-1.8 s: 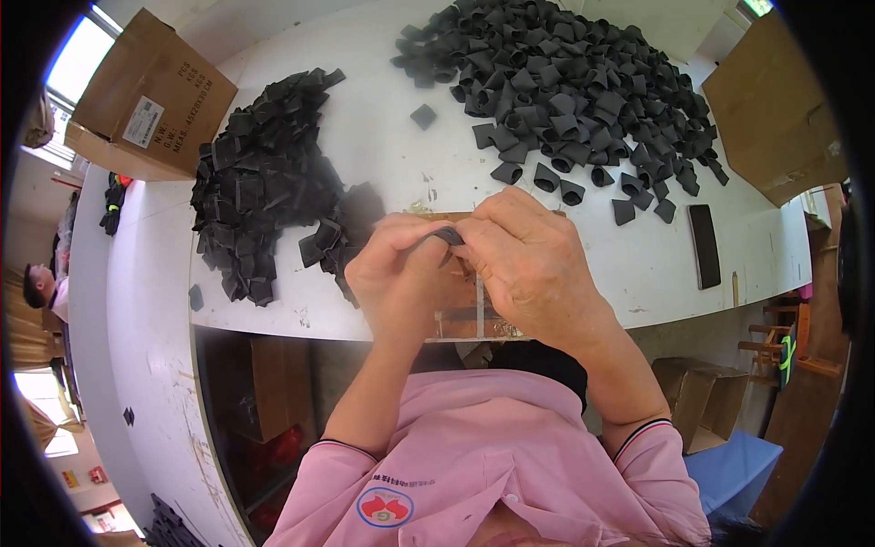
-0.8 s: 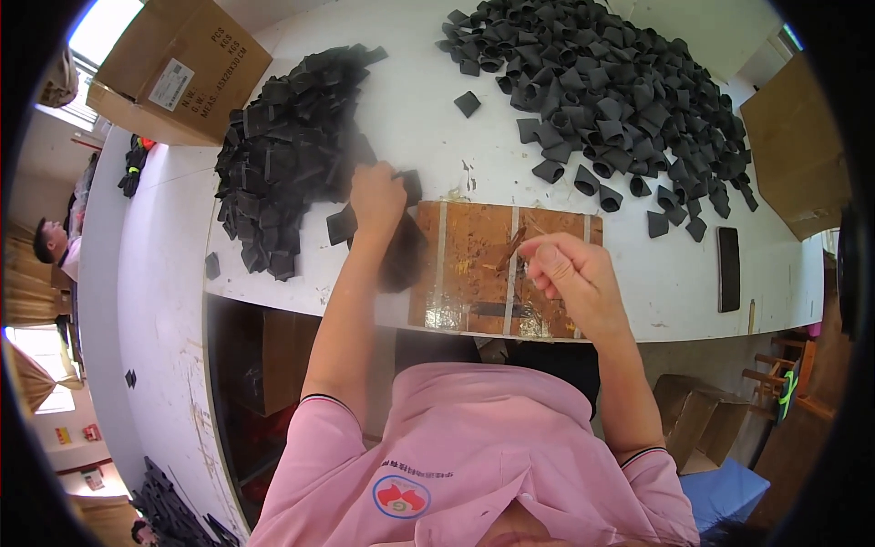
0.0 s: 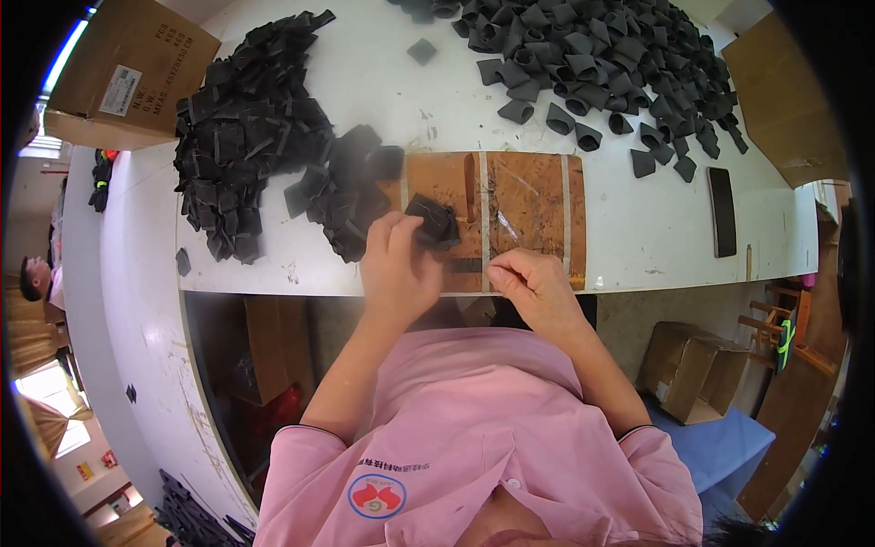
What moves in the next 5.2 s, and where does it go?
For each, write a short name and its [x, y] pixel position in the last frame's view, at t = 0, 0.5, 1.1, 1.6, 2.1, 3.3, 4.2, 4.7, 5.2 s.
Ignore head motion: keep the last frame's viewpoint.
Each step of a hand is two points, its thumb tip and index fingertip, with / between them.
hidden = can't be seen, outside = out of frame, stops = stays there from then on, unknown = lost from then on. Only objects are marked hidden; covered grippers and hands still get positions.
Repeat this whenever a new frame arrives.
black fabric sleeve: [435, 223] [425, 207] [461, 243] [494, 258] [478, 237] [470, 192] [443, 172] hidden hidden
black fabric sleeve: hidden hidden [420, 213] [420, 213] [420, 213] hidden hidden [422, 210] [474, 272]
left hand: [421, 257]/[416, 224] [413, 232]/[417, 222] [434, 250]/[430, 252] [480, 270]/[479, 261] [461, 259]/[458, 253] [439, 158]/[406, 105] [427, 179]/[433, 197] [414, 218]/[401, 195] [459, 254]/[481, 264]
right hand: [493, 276]/[494, 276] [483, 279]/[485, 279] [473, 266]/[474, 259] [506, 238]/[491, 239] [484, 260]/[488, 248] [491, 170]/[508, 153] [475, 191]/[488, 185] [545, 139]/[520, 146] [482, 283]/[481, 255]

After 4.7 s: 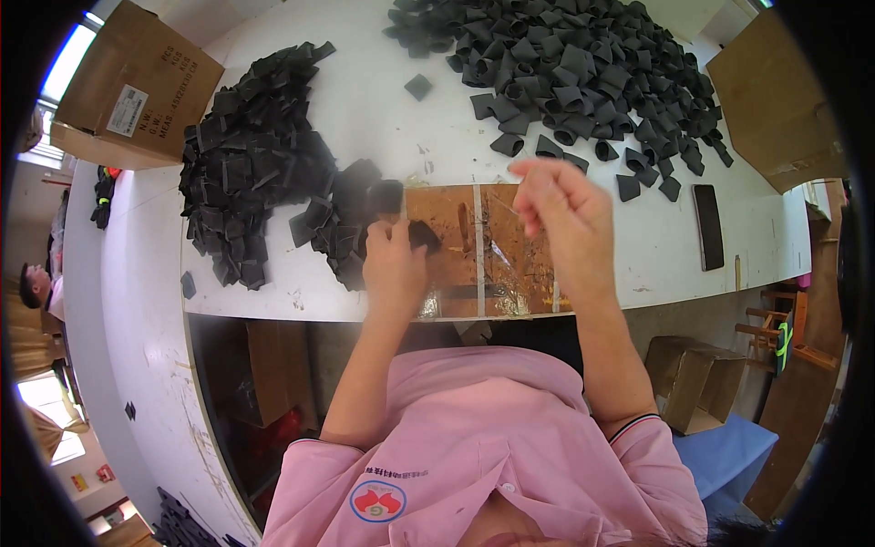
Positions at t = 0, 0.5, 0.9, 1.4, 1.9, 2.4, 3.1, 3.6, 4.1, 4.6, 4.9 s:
black fabric sleeve: [422, 238] [471, 296] [505, 303] [487, 253] [478, 268] [459, 226] [472, 217] [433, 202] [458, 207] [452, 216] [447, 211]
left hand: [415, 245]/[403, 224] [458, 279]/[478, 288] [478, 291]/[484, 286] [470, 271]/[470, 265] [456, 262]/[449, 243] [431, 224]/[431, 196] [458, 214]/[469, 192] [380, 202]/[399, 191] [446, 215]/[437, 177] [440, 216]/[435, 205] [438, 210]/[437, 200]
right hand: [535, 174]/[512, 180] [479, 306]/[478, 280] [511, 279]/[505, 279] [487, 274]/[491, 264] [501, 259]/[490, 271] [467, 198]/[468, 226] [469, 233]/[486, 219] [474, 221]/[484, 204] [487, 228]/[490, 221] [458, 230]/[468, 217] [462, 227]/[478, 217]

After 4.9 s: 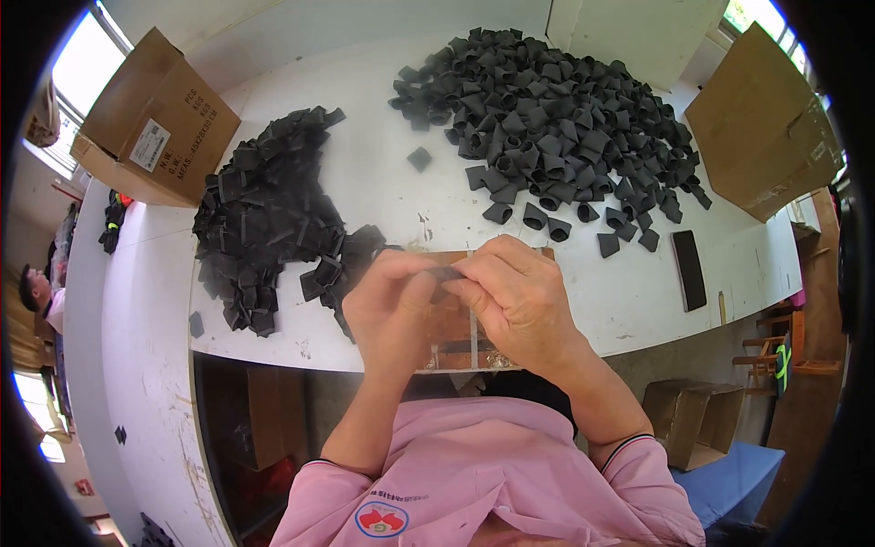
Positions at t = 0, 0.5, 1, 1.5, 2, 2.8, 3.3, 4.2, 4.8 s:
black fabric sleeve: [443, 275] [437, 271] [471, 263] [455, 281] hidden hidden hidden hidden hidden
black fabric sleeve: hidden hidden hidden hidden hidden [400, 292] [485, 333] [475, 332] [464, 322]
left hand: [435, 274]/[434, 266] [428, 280]/[428, 267] [440, 265]/[447, 239] [436, 285]/[425, 261] [356, 232]/[342, 223] [389, 284]/[390, 263] [444, 334]/[454, 321] [470, 337]/[467, 341] [450, 321]/[448, 301]
right hand: [455, 289]/[468, 280] [458, 283]/[468, 276] [473, 272]/[473, 256] [459, 291]/[469, 285] [521, 241]/[504, 241] [463, 350]/[463, 347] [497, 310]/[485, 319] [480, 344]/[491, 331] [484, 322]/[479, 325]

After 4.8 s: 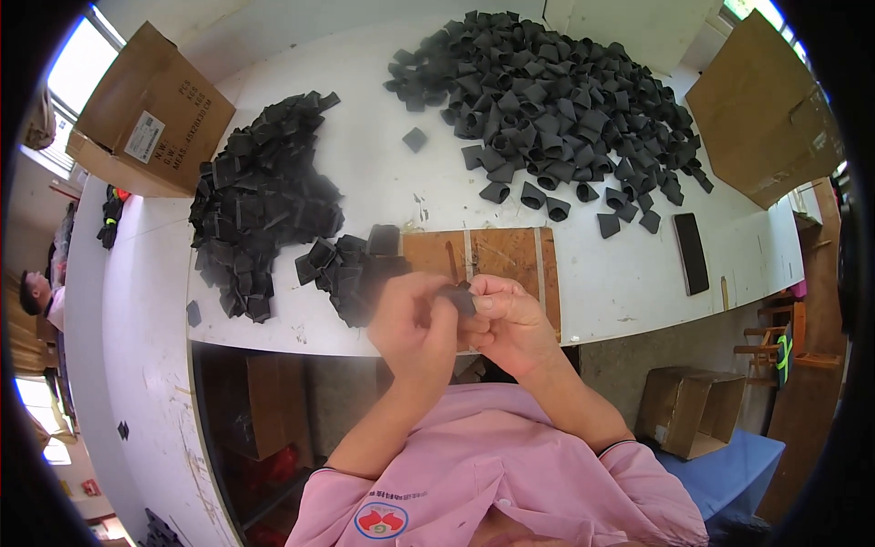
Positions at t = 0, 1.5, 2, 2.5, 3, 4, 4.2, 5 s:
black fabric sleeve: [459, 299] [430, 257] hidden hidden hidden hidden hidden hidden
black fabric sleeve: [384, 241] [384, 241] [376, 232] [434, 308] [459, 310] [456, 301] [456, 292] [436, 249]
left hand: [445, 299]/[443, 278] [390, 256]/[398, 251] [375, 231]/[370, 227] [431, 323]/[425, 324] [429, 327]/[420, 307] [452, 312]/[447, 309] [443, 305]/[442, 298] [392, 266]/[415, 232]
right hand: [479, 299]/[474, 302] [458, 259]/[468, 257] [494, 281]/[487, 297] [458, 286]/[443, 303] [480, 292]/[472, 295] [464, 318]/[470, 308] [473, 305]/[470, 295] [447, 215]/[451, 252]

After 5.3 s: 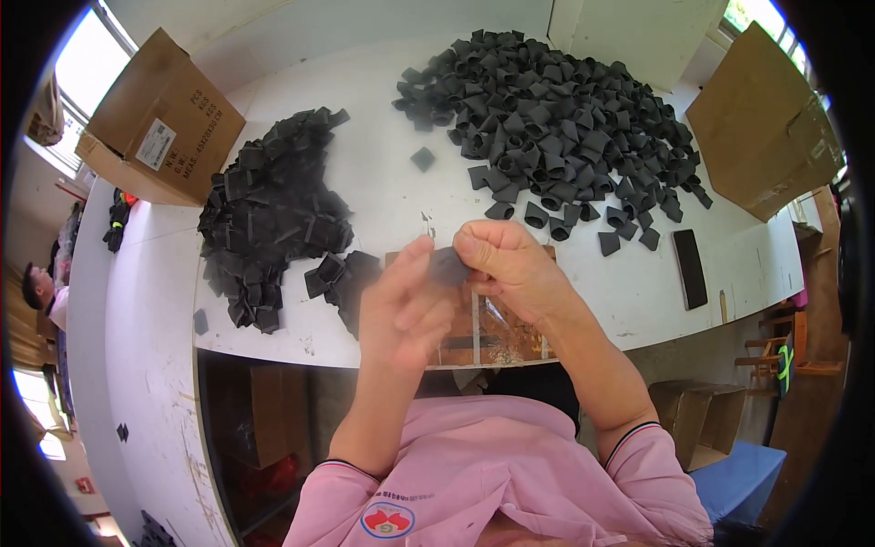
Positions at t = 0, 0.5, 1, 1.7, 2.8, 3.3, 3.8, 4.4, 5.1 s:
black fabric sleeve: [448, 267] [458, 280] [456, 266] [441, 275] hidden [506, 233] stops
black fabric sleeve: hidden hidden hidden hidden [454, 320] [483, 351] [474, 356] [457, 323] [465, 328]
left hand: [412, 265]/[424, 245] [441, 271]/[424, 230] [448, 270]/[452, 256] [422, 268]/[431, 259] [443, 331]/[452, 320] [445, 331]/[454, 324] [451, 347]/[453, 344] [459, 334]/[456, 333] [441, 317]/[441, 298]
right hand: [459, 238]/[458, 270] [467, 283]/[488, 254] [458, 279]/[470, 273] [463, 287]/[471, 283] [469, 320]/[465, 321] [487, 323]/[478, 298] [474, 332]/[467, 305] [466, 334]/[473, 326] [474, 311]/[470, 328]

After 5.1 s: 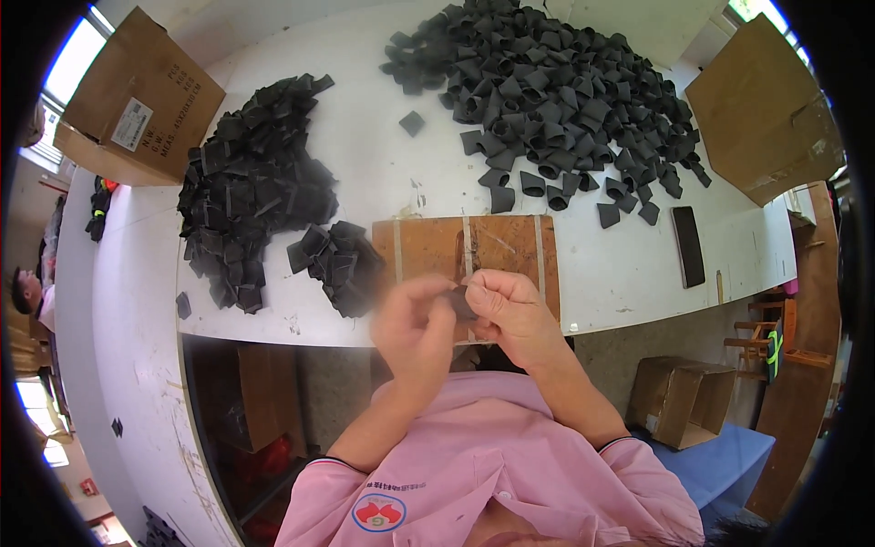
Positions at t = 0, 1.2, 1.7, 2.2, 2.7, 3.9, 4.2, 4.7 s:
black fabric sleeve: [462, 302] [440, 252] [433, 247] [480, 262] [465, 278] [468, 299] [472, 315] [458, 308]
left hand: [435, 291]/[435, 270] [396, 240]/[411, 242] [391, 240]/[406, 234] [452, 306]/[438, 263] [453, 313]/[445, 296] [445, 317]/[440, 306] [451, 305]/[460, 301] [440, 309]/[437, 301]
right hand: [472, 285]/[467, 303] [455, 259]/[469, 249] [450, 257]/[467, 249] [501, 267]/[491, 300] [483, 290]/[473, 320] [491, 305]/[492, 297] [486, 304]/[485, 292] [474, 308]/[472, 304]

